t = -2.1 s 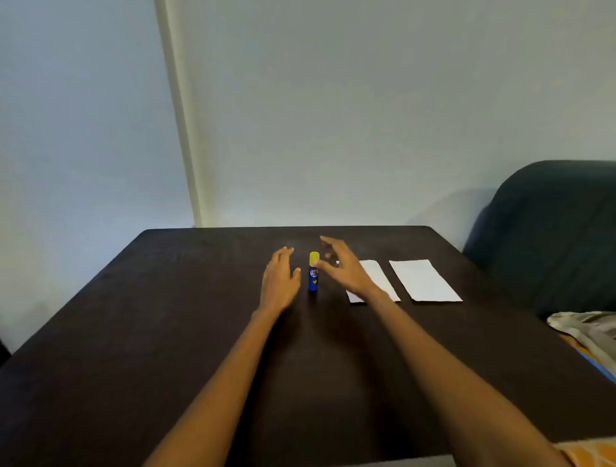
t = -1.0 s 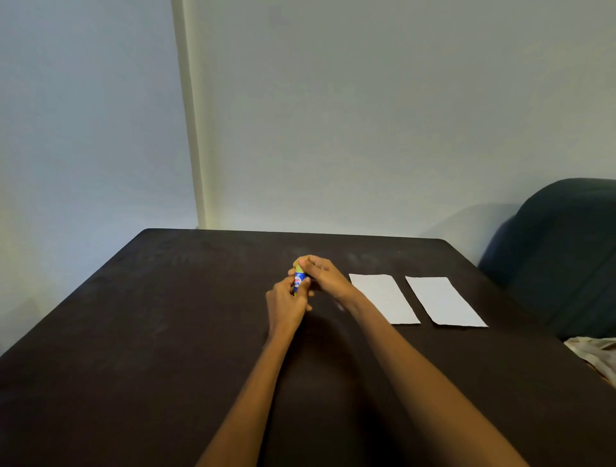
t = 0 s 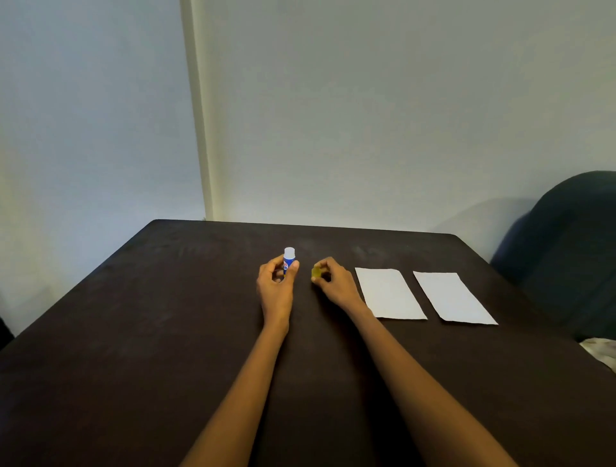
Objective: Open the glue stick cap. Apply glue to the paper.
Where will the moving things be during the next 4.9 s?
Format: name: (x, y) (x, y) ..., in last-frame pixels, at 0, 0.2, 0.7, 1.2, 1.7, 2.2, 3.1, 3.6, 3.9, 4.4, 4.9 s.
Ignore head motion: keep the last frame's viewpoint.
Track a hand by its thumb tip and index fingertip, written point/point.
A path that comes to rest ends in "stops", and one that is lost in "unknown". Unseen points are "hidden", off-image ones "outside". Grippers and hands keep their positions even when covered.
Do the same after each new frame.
blue glue stick: (289, 264) (293, 266) (294, 262) (295, 261) (294, 261) (294, 262) (303, 264) (296, 261) (303, 263) (311, 262) (304, 263)
left hand: (294, 262)/(285, 255) (296, 261)/(286, 254) (293, 259)/(296, 259) (292, 259)/(294, 254) (292, 257)/(294, 254) (292, 257)/(294, 253) (301, 260)/(301, 251) (295, 259)/(294, 251) (301, 260)/(298, 249) (310, 262)/(305, 248) (304, 264)/(298, 251)
right hand: (313, 278)/(317, 268) (316, 276)/(322, 256) (300, 274)/(304, 268) (315, 261)/(301, 277) (301, 267)/(295, 275) (309, 263)/(302, 282) (318, 262)/(308, 290) (311, 263)/(300, 281) (317, 262)/(303, 287) (325, 260)/(301, 273) (319, 266)/(298, 272)

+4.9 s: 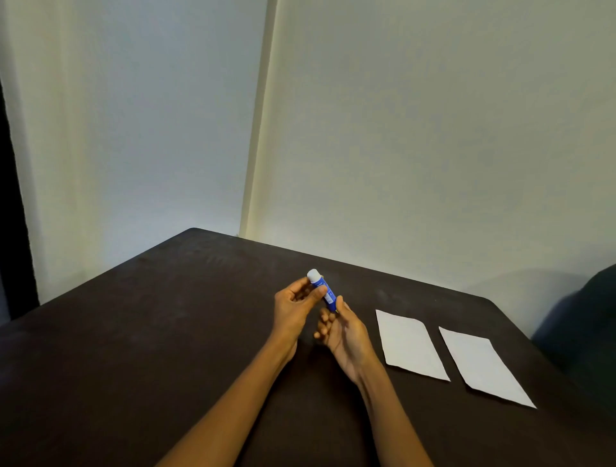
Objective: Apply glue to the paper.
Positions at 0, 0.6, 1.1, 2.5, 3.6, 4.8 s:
blue glue stick: (323, 290) (323, 290) (312, 287) (322, 304) (319, 308) (320, 314)
left hand: (324, 289)/(320, 276) (321, 286)/(318, 277) (313, 284)/(312, 276) (327, 309)/(313, 292) (324, 321)/(313, 290) (399, 329)/(378, 317)
right hand: (338, 296)/(316, 298) (340, 290)/(321, 318) (330, 294)/(312, 304) (325, 323)/(321, 313) (322, 327)/(319, 319) (399, 342)/(410, 327)

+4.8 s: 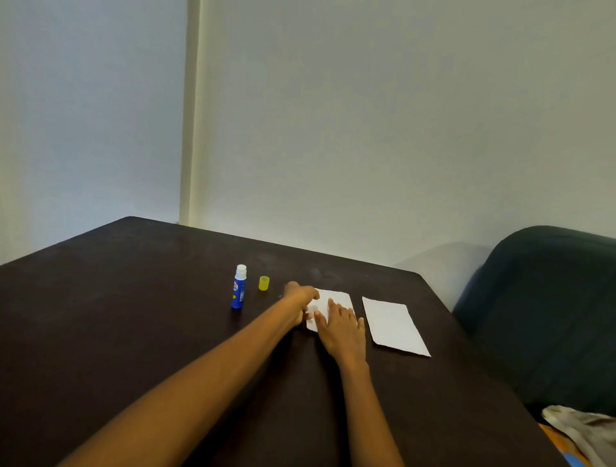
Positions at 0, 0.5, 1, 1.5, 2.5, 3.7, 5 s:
blue glue stick: (239, 287) (239, 287) (239, 287) (239, 287) (250, 273) (207, 291) (279, 284)
white paper sheet: (330, 310) (332, 313) (337, 307) (243, 347) (239, 342) (234, 347) (237, 349)
left hand: (318, 298)/(303, 289) (319, 296)/(303, 287) (321, 303)/(317, 296) (224, 338)/(202, 293) (214, 338)/(214, 321) (211, 330)/(210, 319) (204, 334)/(209, 314)
right hand: (318, 310)/(332, 296) (319, 312)/(331, 300) (343, 297)/(364, 287) (248, 325)/(272, 308) (248, 275)/(249, 279) (199, 287)/(217, 269) (278, 276)/(293, 268)

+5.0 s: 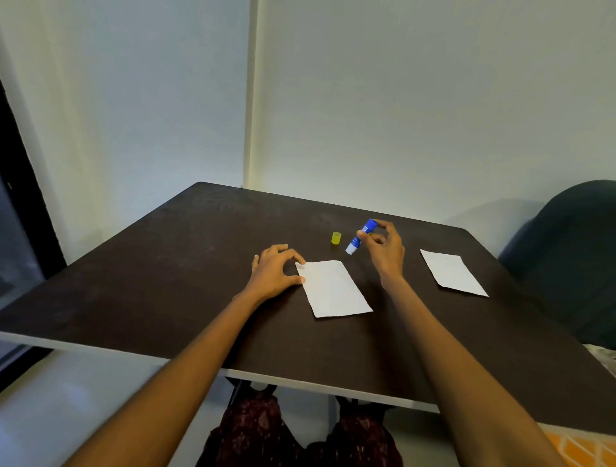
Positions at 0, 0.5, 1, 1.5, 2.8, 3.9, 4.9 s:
blue glue stick: (361, 237) (355, 242) (345, 244) (356, 260) (379, 248) (374, 265) (392, 258)
left hand: (304, 277)/(305, 261) (334, 277)/(337, 262) (333, 283)/(332, 267) (335, 283)/(326, 266) (357, 289)/(349, 273) (355, 289)/(341, 273) (357, 290)/(354, 273)
right hand: (359, 231)/(370, 224) (351, 236)/(362, 227) (340, 241)/(351, 230) (349, 256)/(360, 243) (373, 242)/(386, 232) (366, 261)/(377, 248) (386, 252)/(400, 243)

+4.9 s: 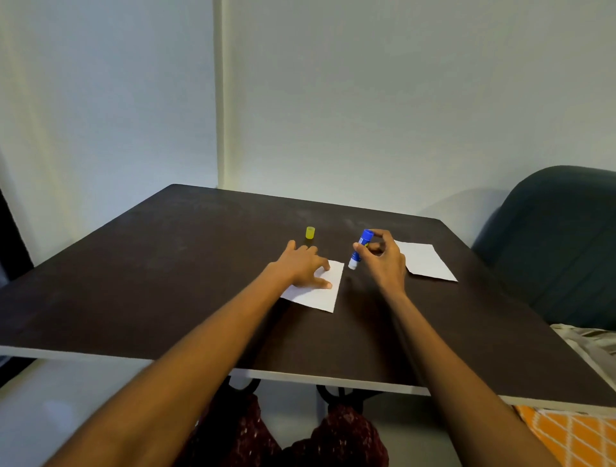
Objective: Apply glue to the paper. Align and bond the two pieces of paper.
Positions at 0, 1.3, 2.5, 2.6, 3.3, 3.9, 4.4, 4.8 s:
blue glue stick: (361, 248) (347, 266) (356, 214) stops
left hand: (329, 282)/(327, 266) (329, 284)/(315, 268) (344, 214)/(355, 220) (341, 214)/(350, 221) (336, 217)/(336, 222) (343, 216)/(352, 224) (343, 215)/(351, 218) (413, 244)/(402, 248)
right hand: (355, 243)/(369, 234) (340, 259)/(354, 246) (348, 236)/(356, 227) (345, 238)/(348, 231) (344, 237)/(357, 222) (348, 235)/(347, 229) (352, 234)/(363, 224) (443, 262)/(448, 251)

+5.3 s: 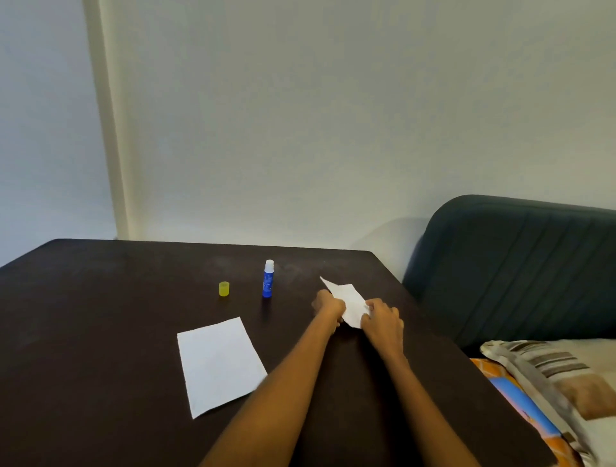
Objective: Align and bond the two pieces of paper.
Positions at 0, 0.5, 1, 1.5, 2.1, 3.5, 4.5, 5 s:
white paper sheet: (219, 365) (219, 365) (222, 367) (211, 346) (205, 334) (218, 339) (218, 317) (203, 318)
white paper sheet: (349, 302) (313, 304) (248, 310) (250, 321) (247, 319) (230, 291) (260, 298) (231, 306)
left hand: (338, 309)/(336, 304) (296, 314)/(296, 316) (188, 330)/(175, 327) (192, 304)/(192, 307) (191, 311)/(191, 304) (185, 297)/(186, 289) (188, 296)/(174, 294) (193, 291)/(195, 285)
right hand: (366, 312)/(368, 300) (331, 297)/(326, 301) (265, 312)/(260, 316) (268, 313)/(262, 317) (268, 314)/(260, 322) (263, 294)/(268, 291) (270, 290)/(264, 294) (253, 287)/(253, 289)

